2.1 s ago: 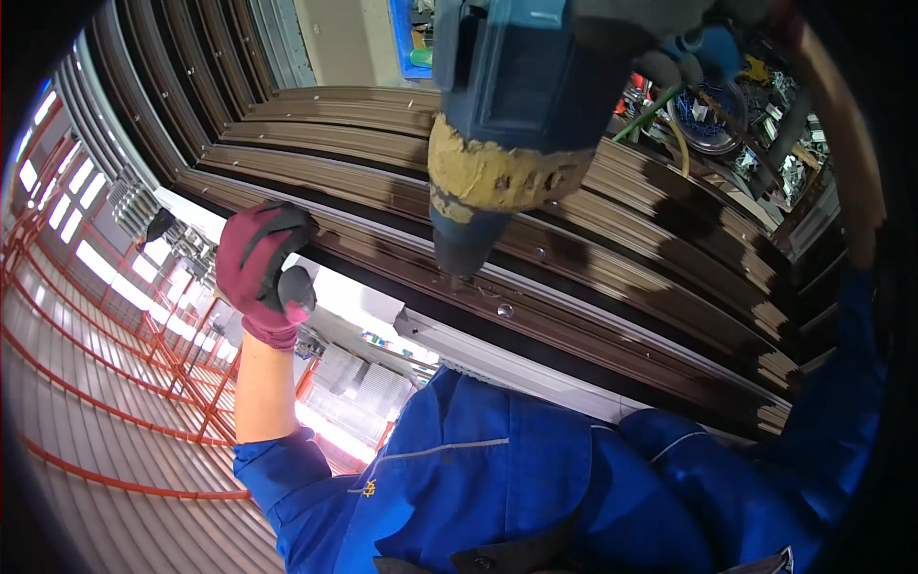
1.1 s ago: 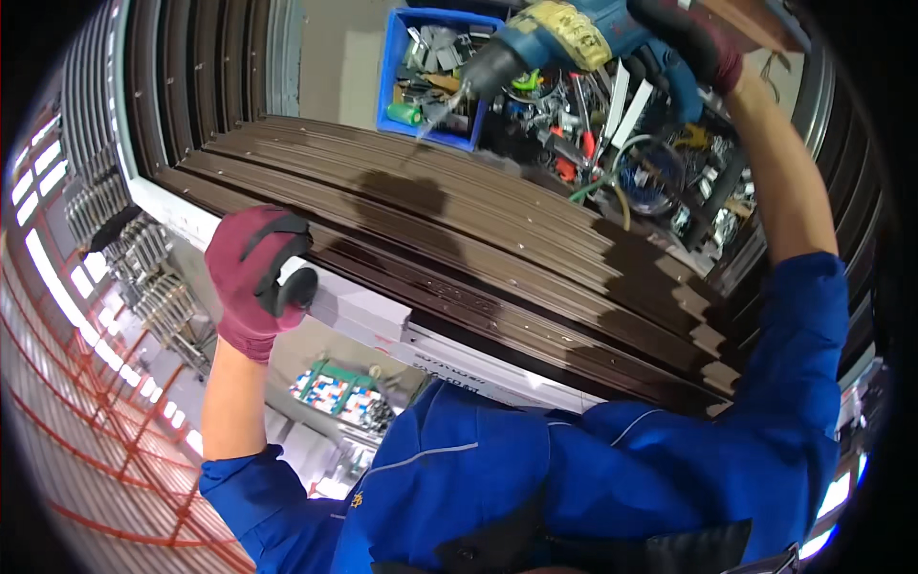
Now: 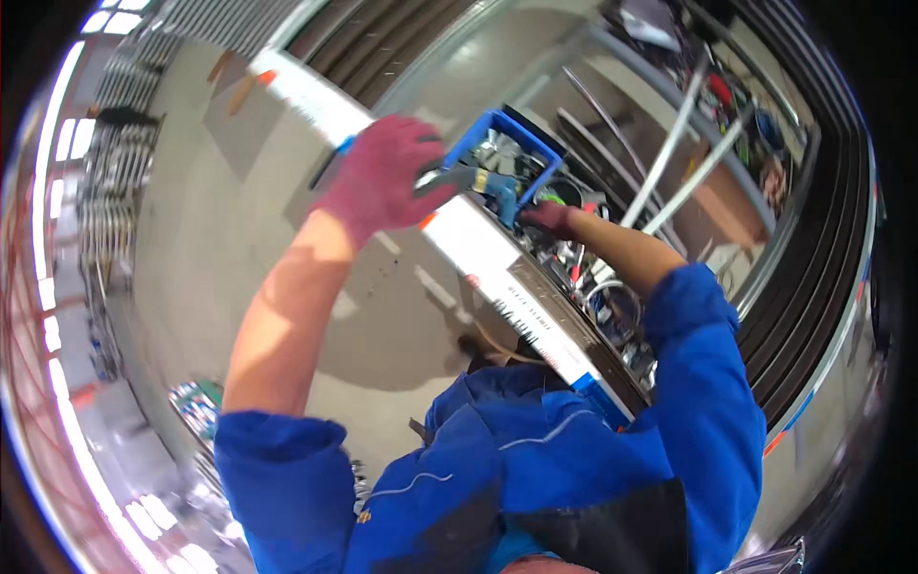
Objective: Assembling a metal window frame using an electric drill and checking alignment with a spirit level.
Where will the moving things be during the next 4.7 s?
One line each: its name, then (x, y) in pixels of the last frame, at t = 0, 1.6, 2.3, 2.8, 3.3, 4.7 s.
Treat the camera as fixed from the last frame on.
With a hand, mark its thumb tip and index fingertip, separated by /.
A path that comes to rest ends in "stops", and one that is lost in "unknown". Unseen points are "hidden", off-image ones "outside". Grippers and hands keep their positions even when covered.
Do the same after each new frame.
brown aluminium profile bar with printed white film: hidden hidden (285, 535) (274, 565) (316, 543) (301, 395)
left hand: (450, 189)/(442, 162) (449, 494)/(452, 485) (360, 521)/(369, 524) (280, 558)/(300, 568) (301, 571)/outside (254, 384)/(256, 358)
right hand: (517, 221)/(522, 221) (322, 495)/(319, 485) (300, 530)/(305, 529) (286, 568)/(296, 565) (292, 517)/(296, 528) (409, 472)/(435, 433)

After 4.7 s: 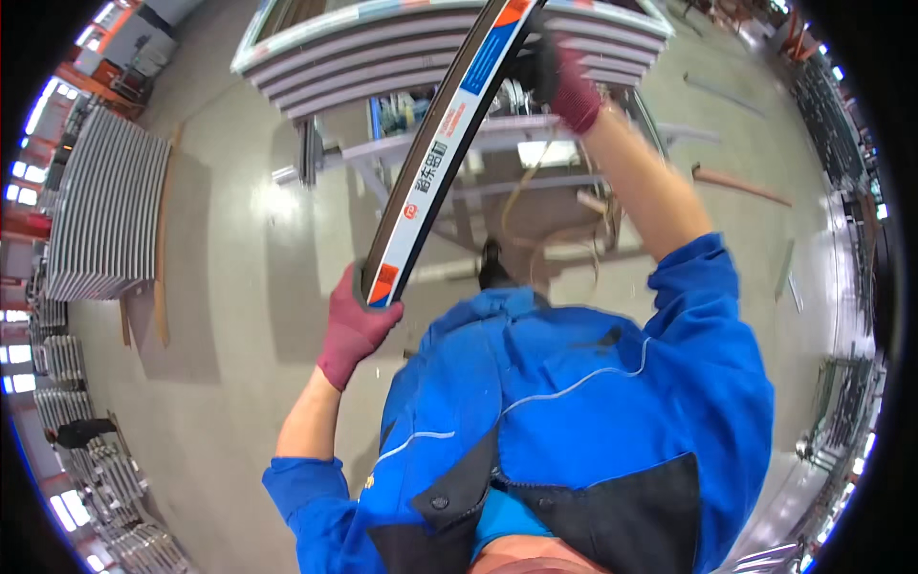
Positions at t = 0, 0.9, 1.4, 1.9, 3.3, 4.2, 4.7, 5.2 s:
brown aluminium profile bar with printed white film: (442, 143) outside outside outside outside outside outside outside
left hand: (393, 308)/(370, 270) outside (442, 5)/(445, 20) outside outside outside/(451, 5) (415, 7)/(409, 18) outside/(404, 5)
right hand: (524, 29)/(508, 34) outside outside outside outside outside (531, 116)/(531, 105) (582, 119)/(565, 103)

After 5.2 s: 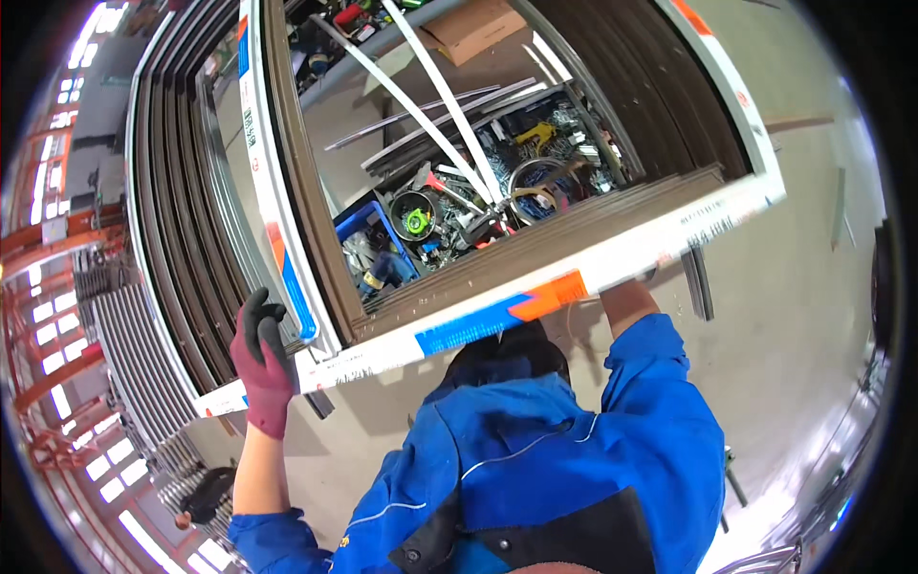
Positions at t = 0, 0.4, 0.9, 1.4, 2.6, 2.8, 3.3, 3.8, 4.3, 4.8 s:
brown aluminium profile bar with printed white film: (275, 179) (254, 192) (259, 207) (252, 285) stops
silver and black pneumatic screwdriver with air hose: hidden hidden hidden (493, 304) (612, 403) (610, 415) (590, 415) (594, 412) (597, 407) (600, 418)
left hand: (268, 319)/(264, 292) (258, 331)/(260, 307) (259, 341)/(242, 306) (463, 418)/(479, 393) (540, 200)/(536, 191) (547, 202)/(549, 183) (548, 190)/(551, 180) (539, 190)/(531, 179) (510, 181)/(504, 169) (526, 192)/(527, 183)
right hand: (607, 215)/(580, 195) (536, 191)/(516, 188) (529, 225)/(527, 215) (538, 377)/(537, 353) (598, 435)/(600, 419) (595, 442)/(596, 430) (576, 441)/(577, 432) (579, 436)/(580, 429) (583, 434)/(586, 423) (586, 442)/(589, 432)

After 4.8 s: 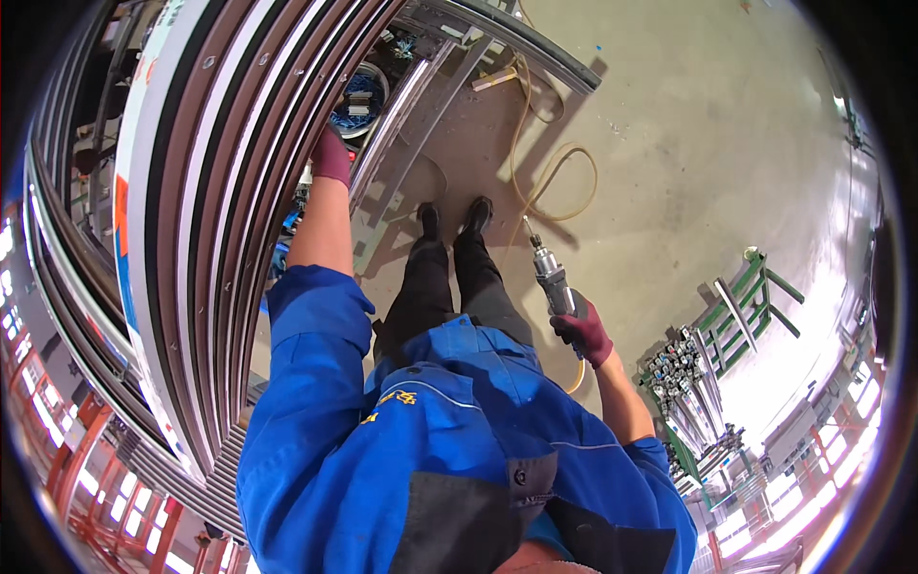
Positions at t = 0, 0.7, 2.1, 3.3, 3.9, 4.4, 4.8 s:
brown aluminium profile bar with printed white film: (80, 385) (80, 385) (80, 385) (80, 385) (61, 384) (54, 302) (55, 337)
silver and black pneumatic screwdriver with air hose: (554, 283) (413, 390) (414, 429) (360, 420) (284, 410) stops
blue screw: hidden (315, 337) (306, 431) hidden (181, 432) (181, 412) (177, 416)
left hand: (322, 114)/(322, 106) (316, 347)/(319, 331) (309, 430)/(311, 431) (265, 434)/(269, 431) (129, 386)/(117, 321) (145, 270)/(149, 236) (146, 318)/(141, 266)
right hand: (556, 320)/(554, 304) (441, 429)/(443, 390) (449, 468)/(445, 435) (386, 471)/(386, 425) (326, 484)/(314, 435) (324, 475)/(321, 423) (324, 476)/(315, 429)

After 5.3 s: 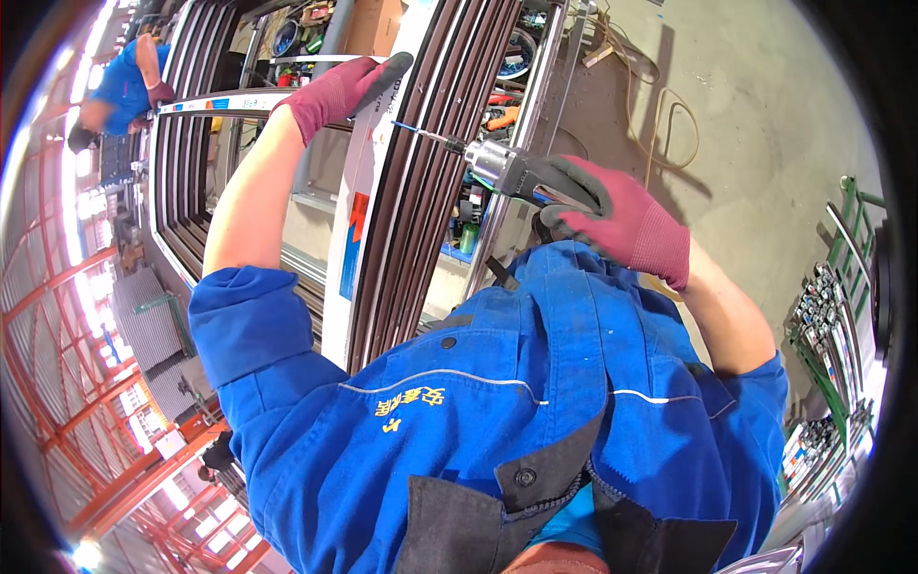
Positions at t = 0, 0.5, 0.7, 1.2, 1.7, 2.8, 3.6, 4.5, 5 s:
silver and black pneumatic screwdriver with air hose: (511, 171) (504, 163) (493, 160) (482, 152) (542, 191) (549, 191) (536, 158) (519, 148) (525, 150)
blue screw: hidden hidden hidden hidden hidden (411, 142) hidden (416, 123) (426, 122)
left hand: (388, 72)/(389, 70) (413, 66)/(382, 81) (409, 69)/(382, 80) (389, 70)/(383, 71) (352, 169)/(337, 115) (448, 175)/(458, 146) (463, 148)/(463, 118) (317, 82)/(325, 85) (326, 78)/(337, 80)
right hand: (566, 221)/(554, 162) (558, 207)/(548, 153) (546, 200)/(537, 141) (530, 202)/(523, 141) (598, 244)/(586, 177) (601, 251)/(590, 182) (576, 200)/(569, 140) (561, 185)/(551, 131) (572, 189)/(561, 135)

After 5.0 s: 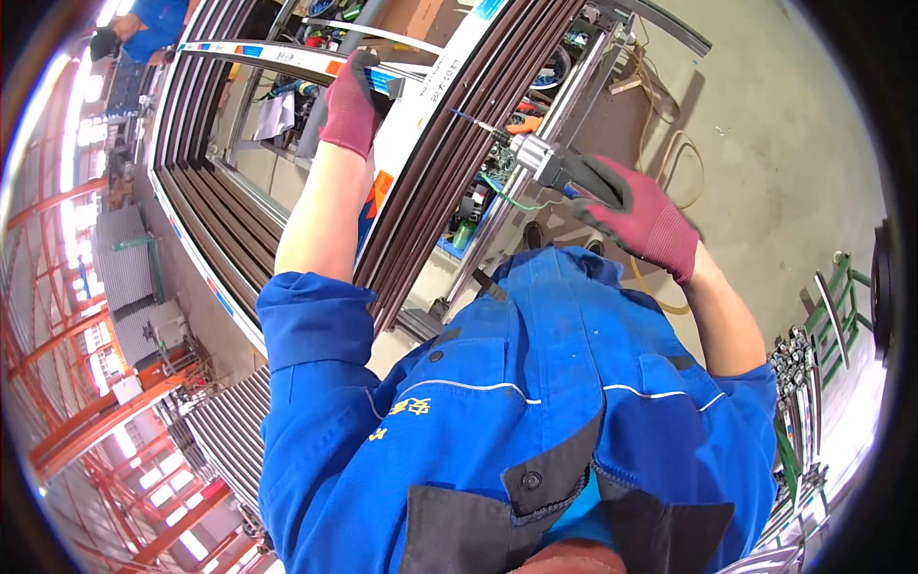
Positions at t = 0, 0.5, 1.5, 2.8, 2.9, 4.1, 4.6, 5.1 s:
left hand: (370, 49)/(379, 53) (406, 116)/(403, 112) (471, 138)/(465, 131) (374, 47)/(379, 49) (377, 47)/(379, 50) (500, 137)/(513, 144) (505, 104)/(525, 116) (479, 112)/(505, 108)
right hand: (589, 212)/(588, 159) (587, 203)/(584, 160) (584, 203)/(581, 163) (581, 201)/(581, 155) (575, 198)/(578, 147) (561, 190)/(569, 146) (600, 182)/(578, 174) (557, 198)/(564, 153)

